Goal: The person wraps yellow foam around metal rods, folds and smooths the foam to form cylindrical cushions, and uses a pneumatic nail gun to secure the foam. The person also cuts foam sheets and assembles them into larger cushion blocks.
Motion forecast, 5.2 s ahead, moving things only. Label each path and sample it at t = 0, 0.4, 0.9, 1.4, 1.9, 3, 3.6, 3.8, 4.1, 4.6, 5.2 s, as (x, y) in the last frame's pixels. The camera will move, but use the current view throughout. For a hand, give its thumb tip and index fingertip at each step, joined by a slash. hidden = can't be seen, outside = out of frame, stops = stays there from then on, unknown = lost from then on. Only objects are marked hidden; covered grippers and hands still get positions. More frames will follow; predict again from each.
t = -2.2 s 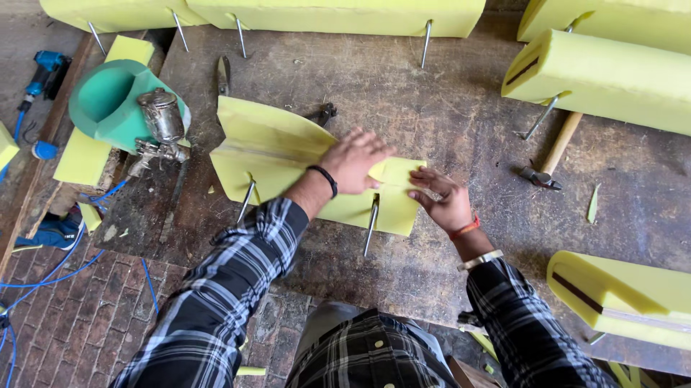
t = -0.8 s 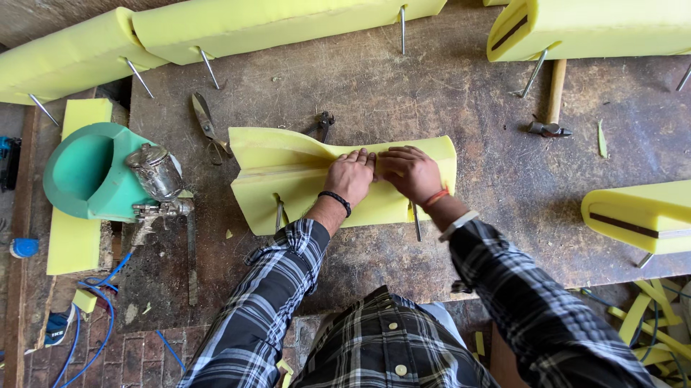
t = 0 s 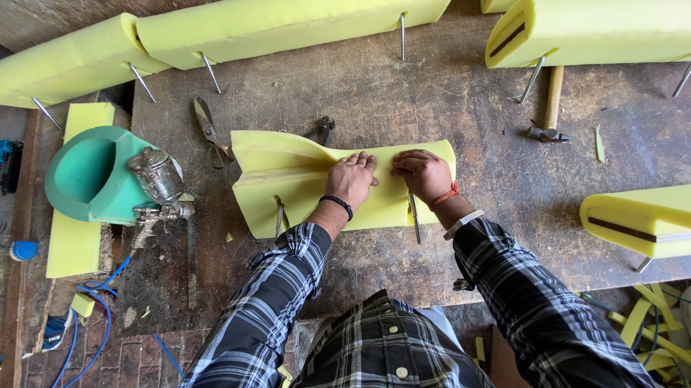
left hand: (373, 179)/(370, 159) (372, 178)/(371, 157) (372, 181)/(369, 159) (287, 146)/(268, 106) (245, 171)/(248, 152) (240, 183)/(254, 168) (252, 185)/(255, 173) (254, 176)/(256, 170) (262, 186)/(241, 151) (261, 182)/(247, 156) (284, 179)/(277, 157)
right hand: (395, 171)/(396, 164) (404, 173)/(403, 166) (418, 176)/(418, 165) (405, 201)/(416, 160) (352, 197)/(366, 148) (265, 188)/(261, 166) (265, 185)/(263, 169) (266, 183)/(266, 169) (268, 183)/(266, 169) (267, 182)/(265, 170) (287, 181)/(282, 165)

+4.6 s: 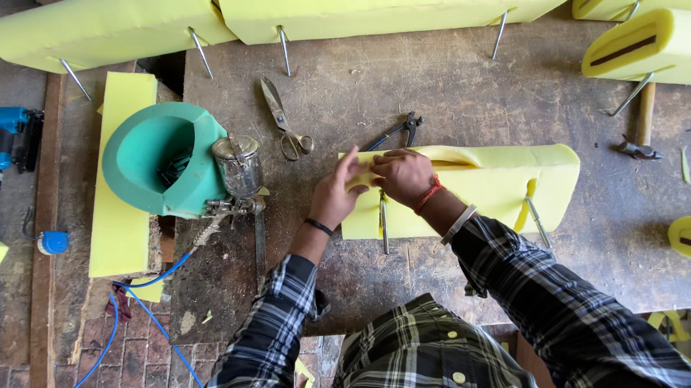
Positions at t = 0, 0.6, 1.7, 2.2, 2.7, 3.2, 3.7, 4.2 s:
left hand: (362, 182)/(354, 153) (386, 180)/(386, 156) (396, 173)/(403, 163) (401, 175)/(409, 166) (416, 174)/(422, 165) (430, 174)/(438, 159) (443, 179)/(455, 162) (452, 193)/(454, 175)
right hand: (373, 182)/(371, 169) (395, 183)/(390, 165) (419, 182)/(417, 163) (420, 182)/(419, 168) (437, 180)/(436, 169) (444, 178)/(445, 168) (458, 179)/(458, 170) (474, 182)/(475, 174)

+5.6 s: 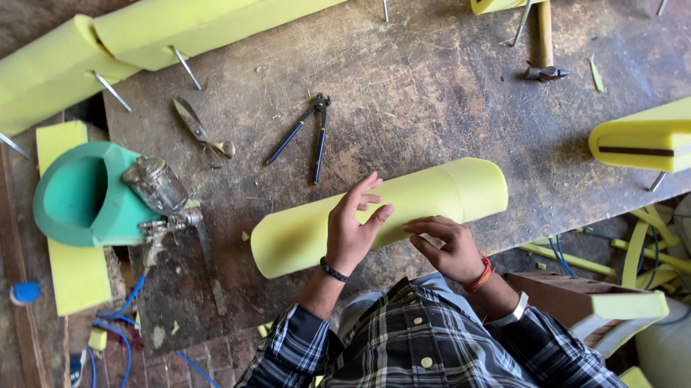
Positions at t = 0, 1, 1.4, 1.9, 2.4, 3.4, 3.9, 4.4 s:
short yellow foam cushion with two metal rods: (380, 212) (386, 206) (386, 206) (379, 209) (379, 209) (378, 200) stops
left hand: (391, 209)/(371, 172) (477, 207)/(491, 195) (468, 201)/(474, 188) (447, 221)/(433, 172) (452, 220)/(432, 158) (469, 185)/(432, 170) (468, 173)/(418, 146) (405, 183)/(384, 173)
right hand: (413, 240)/(407, 230) (482, 206)/(470, 211) (480, 192)/(464, 204) (467, 214)/(469, 168) (470, 213)/(456, 164) (462, 174)/(439, 166) (455, 157)/(431, 142) (461, 169)/(451, 155)

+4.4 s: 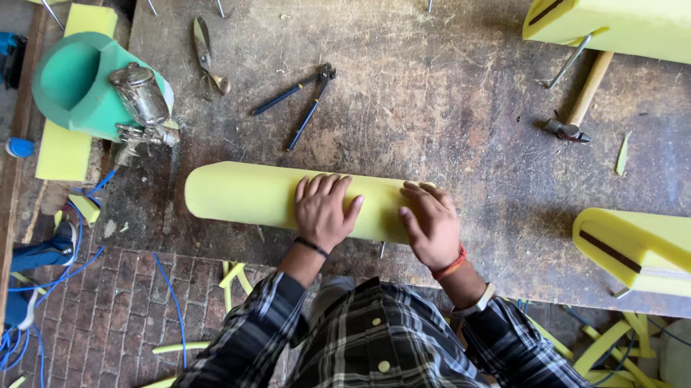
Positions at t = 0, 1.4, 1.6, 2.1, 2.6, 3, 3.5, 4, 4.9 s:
short yellow foam cushion with two metal rods: (316, 202) (331, 168) (323, 171) (335, 171) (330, 164) (326, 160) (330, 163) (327, 152) (419, 2)
longer yellow foam cushion with two metal rods: (641, 251) (641, 251) (641, 251) (641, 251) (641, 251) (641, 251) (641, 251) (641, 251) outside
left hand: (357, 195)/(344, 176) (276, 123)/(274, 124) (274, 128)/(276, 121) (257, 132)/(255, 133) (309, 145)/(299, 129) (320, 124)/(304, 115) (351, 129)/(332, 141) (328, 178)/(339, 122) (410, 68)/(405, 10)
right hand: (409, 205)/(411, 186) (351, 127)/(373, 114) (292, 145)/(321, 125) (302, 133)/(332, 127) (314, 136)/(339, 133) (341, 123)/(362, 137) (407, 131)/(426, 136) (492, 145)/(488, 132) (591, 280)/(604, 285)

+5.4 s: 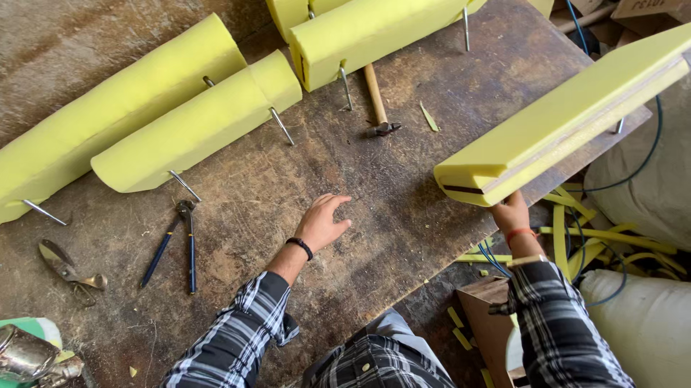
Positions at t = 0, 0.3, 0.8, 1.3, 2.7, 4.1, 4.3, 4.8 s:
longer yellow foam cushion with two metal rods: (567, 116) (564, 119) (399, 182) (265, 267) (240, 279) (237, 259) stops
left hand: (350, 223)/(348, 200) (382, 237)/(384, 207) (303, 279)/(263, 226) (126, 375)/(111, 340) (351, 194)/(316, 209) (332, 208)/(309, 185) stops
right hand: (485, 193)/(501, 178) (486, 193)/(495, 170) (347, 278)/(338, 257) outside/(225, 354) (361, 233)/(360, 211) (346, 215)/(322, 186) (343, 206)/(323, 189) (339, 210)/(321, 186)

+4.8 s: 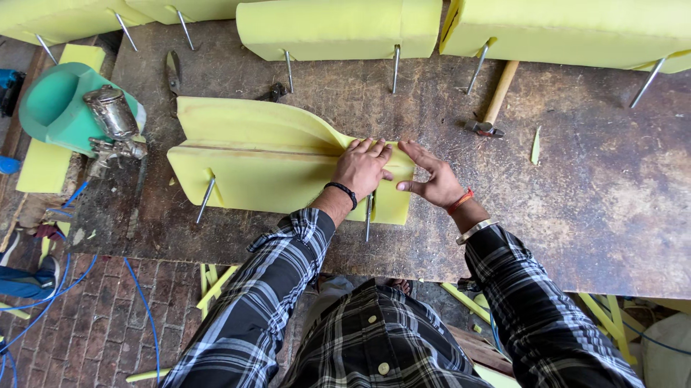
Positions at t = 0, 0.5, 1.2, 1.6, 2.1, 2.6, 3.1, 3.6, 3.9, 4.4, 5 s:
left hand: (391, 176)/(387, 148) (394, 174)/(390, 148) (343, 191)/(345, 146) (351, 180)/(356, 154) (354, 168)/(358, 154) (351, 168)/(358, 159) (358, 178)/(360, 155) stops
right hand: (398, 185)/(397, 154) (399, 179)/(400, 155) (396, 188)/(400, 160) (358, 194)/(362, 159) (358, 172)/(362, 157) (356, 175)/(357, 166) (372, 180)/(374, 166) (381, 179)/(382, 167) (386, 178)/(389, 166) (401, 184)/(408, 162) (399, 194)/(413, 160)

